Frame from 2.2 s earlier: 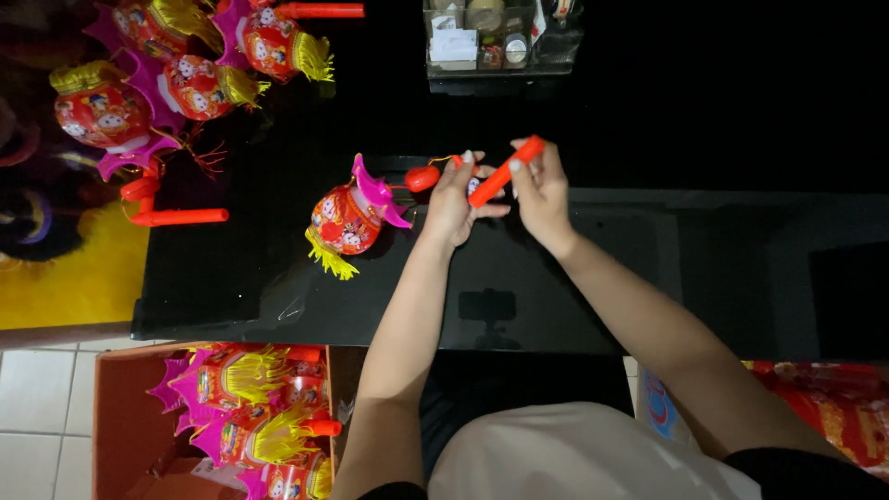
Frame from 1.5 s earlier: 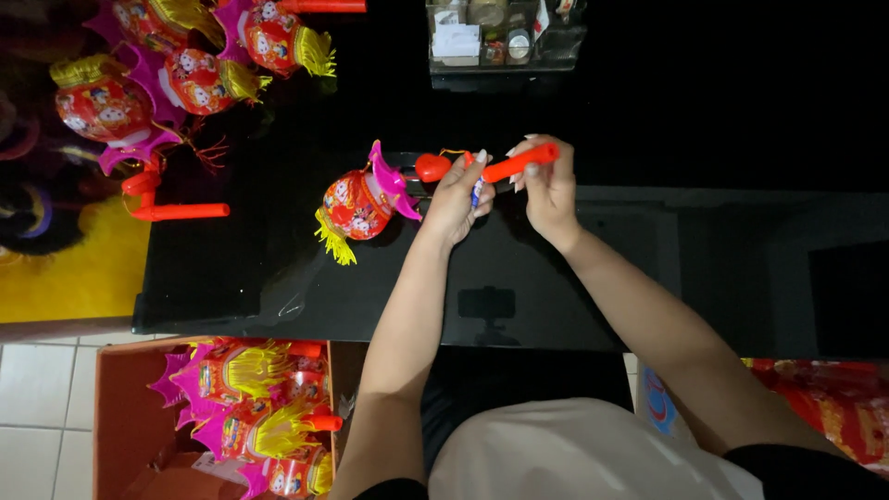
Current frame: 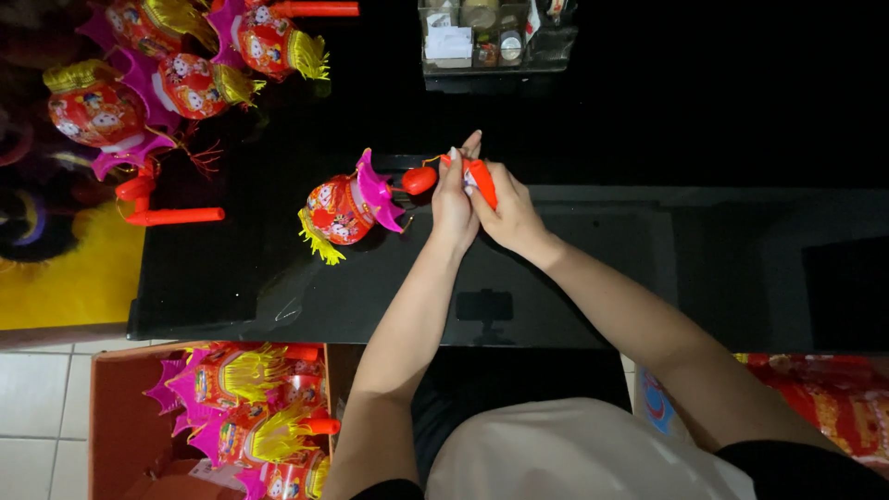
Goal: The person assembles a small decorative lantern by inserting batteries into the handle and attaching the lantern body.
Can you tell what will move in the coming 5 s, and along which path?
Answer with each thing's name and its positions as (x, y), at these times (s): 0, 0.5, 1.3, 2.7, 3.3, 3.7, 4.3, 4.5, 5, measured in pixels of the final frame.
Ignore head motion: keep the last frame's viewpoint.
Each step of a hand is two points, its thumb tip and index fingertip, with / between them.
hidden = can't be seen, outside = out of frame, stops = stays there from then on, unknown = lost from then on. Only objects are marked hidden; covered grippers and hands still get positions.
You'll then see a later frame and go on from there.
red lantern with pink top and yellow fringe: (340, 210) (322, 218) (340, 221) (338, 219) (338, 218) (339, 216) (344, 207) stops
red plastic handle tube: (483, 183) (483, 148) (515, 194) (500, 189) (497, 181) (488, 176) (497, 179) (487, 174) (488, 173)
blue and white battery: (469, 182) (503, 168) (570, 140) stops
left hand: (455, 152)/(465, 157) (422, 140)/(434, 147) (457, 145)/(468, 142) (460, 155)/(462, 144) (467, 150)/(463, 139) (469, 153)/(468, 138) (464, 150)/(467, 134) (465, 152)/(470, 133) (463, 150)/(465, 138)
right hand: (466, 188)/(474, 169) (482, 153)/(489, 132) (502, 202)/(507, 185) (499, 190)/(504, 183) (498, 190)/(509, 179) (504, 189)/(496, 192) (493, 190)/(499, 178) (504, 180)/(491, 198) (501, 183)/(495, 186)

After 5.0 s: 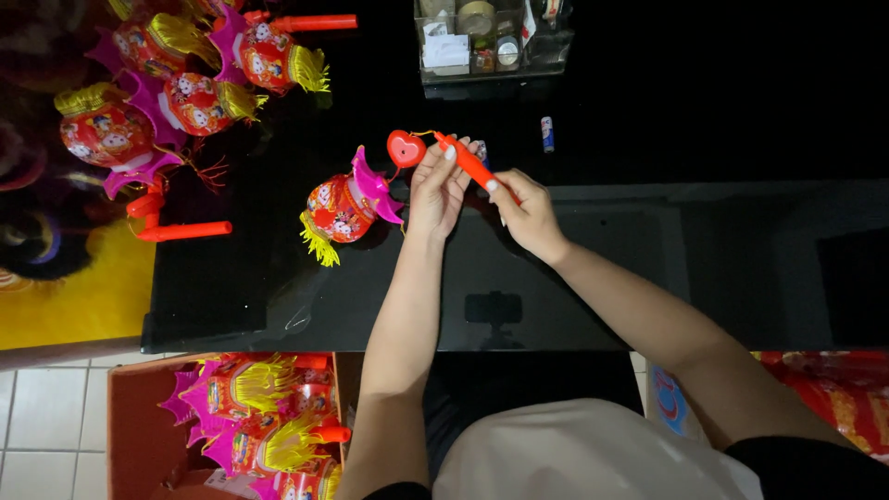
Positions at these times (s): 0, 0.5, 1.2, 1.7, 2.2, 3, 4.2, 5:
red lantern with pink top and yellow fringe: (340, 210) (340, 209) (340, 210) (340, 210) (340, 209) (338, 208) (195, 271) (195, 387)
red plastic handle tube: (479, 172) (475, 173) (481, 178) (483, 175) (484, 174) (482, 167) (268, 194) hidden
left hand: (454, 151)/(455, 138) (444, 149)/(446, 138) (437, 148)/(440, 136) (440, 147)/(442, 137) (439, 147)/(442, 138) (445, 149)/(445, 133) (174, 288)/(154, 275) (175, 400)/(151, 417)
right hand: (492, 182)/(486, 185) (492, 187)/(484, 188) (480, 196)/(490, 175) (485, 188)/(489, 180) (483, 189)/(496, 185) (493, 173)/(488, 190) (294, 210)/(280, 176) (221, 406)/(202, 396)

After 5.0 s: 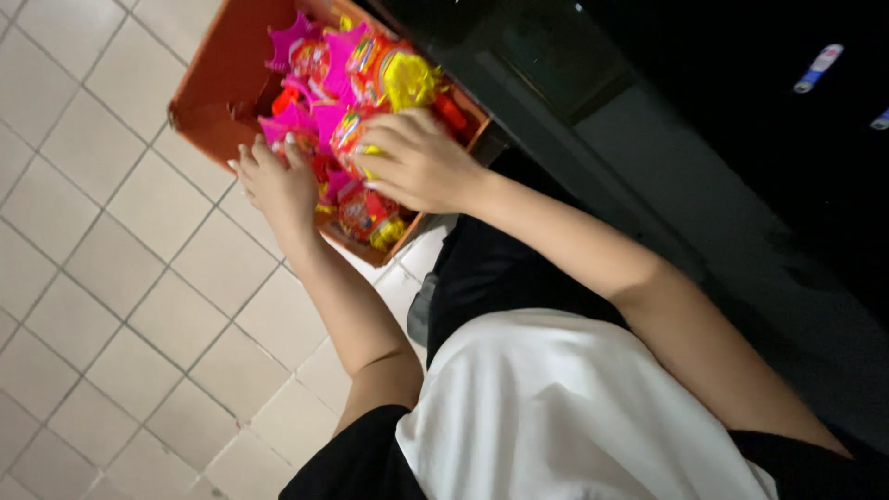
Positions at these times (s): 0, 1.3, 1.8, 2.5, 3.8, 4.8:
red lantern with pink top and gold cords: hidden hidden (723, 294) (683, 296) (650, 101) (650, 109)
red plastic handle tube: hidden hidden (704, 236) (848, 237) (752, 169) (763, 173)
right hand: (367, 180)/(358, 156) (636, 168)/(725, 114) (692, 328)/(719, 258) (835, 285)/(831, 232) (750, 159)/(753, 141) (787, 157)/(741, 173)

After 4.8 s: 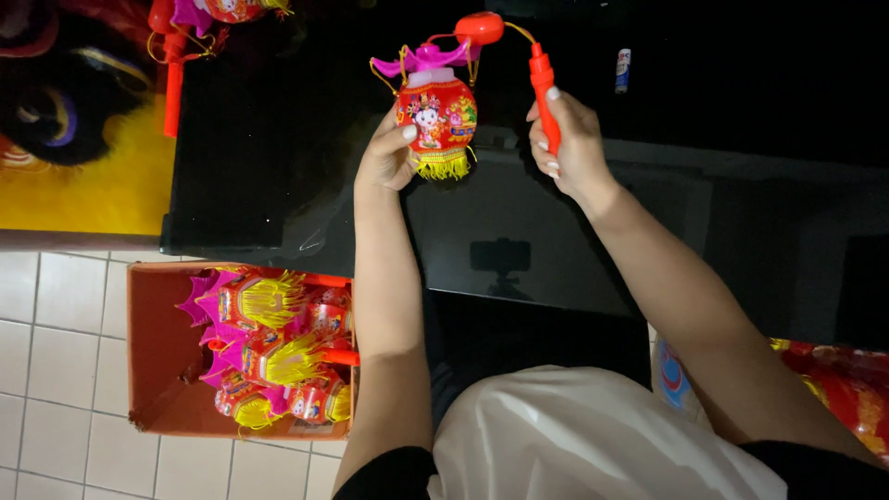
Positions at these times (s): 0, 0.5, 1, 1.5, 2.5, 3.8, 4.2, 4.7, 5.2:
blue and white battery: (622, 69) (622, 69) (622, 69) (622, 69) (622, 69) (622, 69) (622, 69) (599, 72) (578, 74)
red lantern with pink top and gold cords: (436, 114) (410, 134) (383, 143) (374, 152) (367, 155) (363, 160) (374, 157) (378, 150) (381, 147)
red plastic handle tube: (549, 111) (534, 107) (518, 100) (518, 105) (531, 96) (524, 74) (488, 98) (492, 110) (505, 123)
left hand: (417, 132)/(431, 92) (409, 134)/(395, 114) (513, 85)/(493, 64) (484, 79)/(491, 59) (472, 76)/(477, 55) (457, 67)/(472, 62) (465, 71)/(486, 69) (484, 67)/(508, 81) (505, 91)/(512, 98)
right hand: (554, 90)/(536, 120) (534, 89)/(517, 110) (513, 105)/(507, 75) (506, 116)/(512, 89) (530, 99)/(537, 85) (540, 97)/(538, 79) (495, 135)/(498, 110) (580, 67)/(597, 49) (594, 52)/(590, 41)

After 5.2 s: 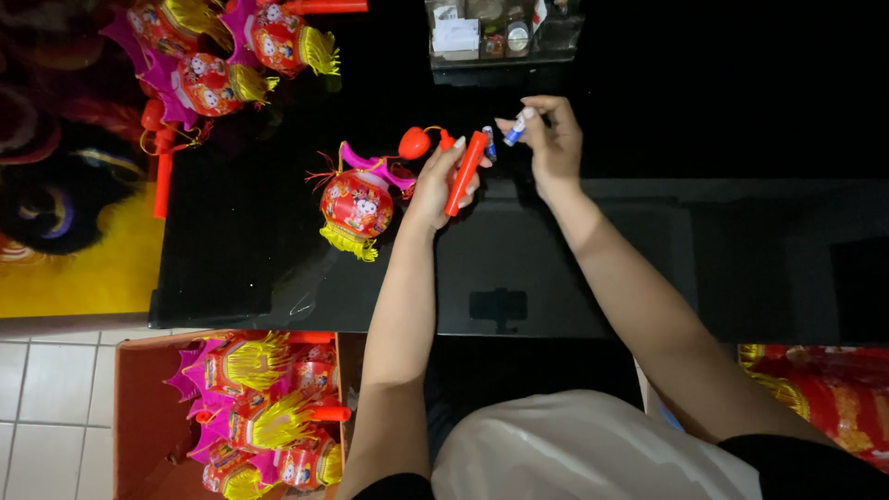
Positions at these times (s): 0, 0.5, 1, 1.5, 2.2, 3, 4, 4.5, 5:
blue and white battery: (489, 142) (489, 142) (489, 142) (487, 135) (515, 114) (472, 110) hidden hidden hidden
red plastic handle tube: (465, 174) (474, 180) (470, 181) (459, 168) (468, 172) (477, 150) stops
left hand: (461, 147)/(469, 152) (471, 154)/(476, 160) (469, 149)/(478, 152) (450, 140)/(461, 153) (464, 144)/(470, 151) (457, 135)/(463, 135) (449, 130)/(454, 118) (459, 128)/(460, 111) (458, 128)/(459, 117)
right hand: (530, 108)/(526, 101) (524, 114)/(525, 105) (496, 135)/(492, 127) (479, 160)/(480, 143) (513, 117)/(527, 100) (474, 155)/(480, 121) (469, 159)/(466, 140) (485, 144)/(476, 145) (477, 155)/(477, 144)

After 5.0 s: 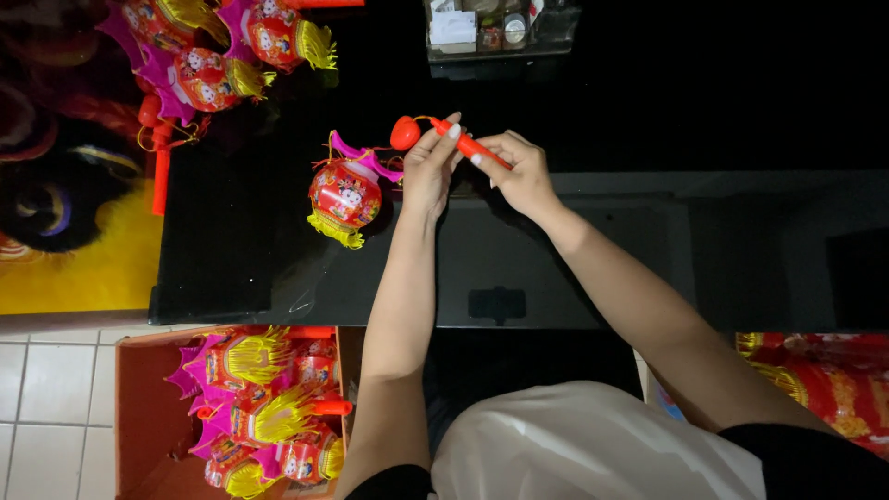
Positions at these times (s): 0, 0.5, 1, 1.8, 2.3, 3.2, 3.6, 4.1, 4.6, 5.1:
red lantern with pink top and gold cords: (344, 194) (345, 191) (345, 189) (344, 188) (344, 183) (345, 180) stops
red plastic handle tube: (482, 154) (481, 156) (479, 161) (486, 167) (493, 168) (493, 177) (504, 178) (504, 175) (487, 155) (482, 166)
left hand: (457, 130)/(457, 118) (455, 132)/(455, 117) (453, 135)/(453, 119) (465, 142)/(463, 124) (468, 143)/(468, 125) (463, 142)/(464, 124) (468, 147)/(472, 127) (469, 145)/(471, 126) (462, 137)/(464, 123) (464, 140)/(468, 123)
right hand: (476, 156)/(475, 146) (471, 162)/(476, 144) (470, 159)/(477, 143) (481, 155)/(476, 155) (480, 159)/(482, 158) (477, 151)/(476, 160) (486, 151)/(477, 166) (483, 155)/(482, 159) (478, 157)/(476, 148) (478, 155)/(474, 151)

